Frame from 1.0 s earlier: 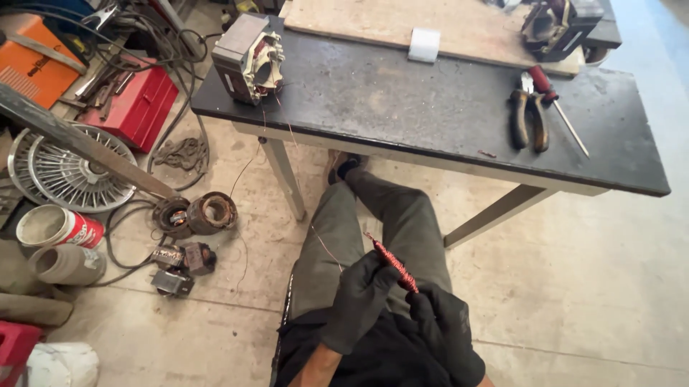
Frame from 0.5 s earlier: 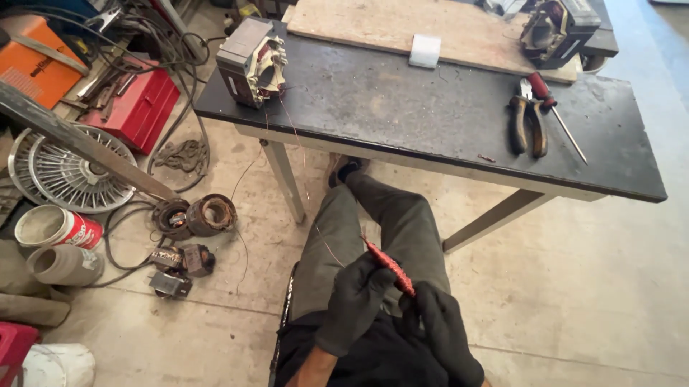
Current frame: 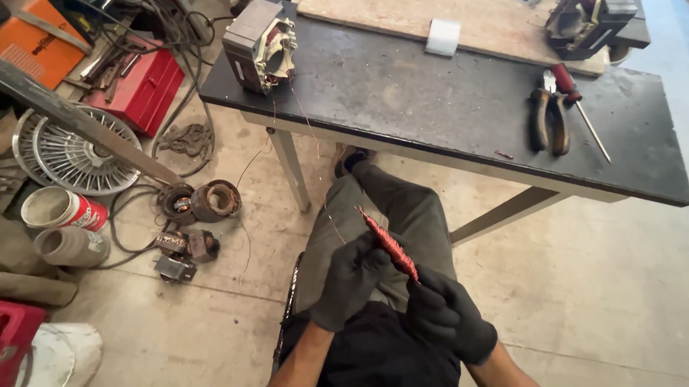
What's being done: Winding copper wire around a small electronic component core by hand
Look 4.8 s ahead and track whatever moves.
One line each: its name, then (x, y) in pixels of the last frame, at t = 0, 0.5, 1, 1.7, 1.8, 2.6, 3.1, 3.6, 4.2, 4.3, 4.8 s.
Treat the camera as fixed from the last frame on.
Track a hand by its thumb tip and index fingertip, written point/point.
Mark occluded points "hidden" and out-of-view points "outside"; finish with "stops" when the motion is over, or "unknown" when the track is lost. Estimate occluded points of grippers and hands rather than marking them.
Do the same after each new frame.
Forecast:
spindle-shaped copper wire coil: (390, 245) (365, 226) (356, 214) (344, 199) (340, 194) (337, 181) (330, 178) (325, 180) (316, 162) (313, 159) (306, 146)
left hand: (386, 260)/(397, 244) (362, 231)/(377, 222) (358, 222)/(369, 212) (346, 202)/(358, 199) (340, 195)/(355, 197) (342, 191)/(354, 196) (338, 188)/(336, 168) (336, 190)/(331, 162) (336, 170)/(322, 147) (332, 169)/(318, 148) (314, 149)/(308, 129)
right hand: (422, 273)/(441, 300) (401, 248)/(408, 278) (389, 227)/(405, 269) (378, 227)/(378, 234) (372, 224)/(372, 222) (363, 206)/(371, 214) (366, 204)/(372, 231) (375, 177)/(388, 219) (367, 164)/(354, 180) (360, 164)/(359, 190) (352, 148)/(368, 193)

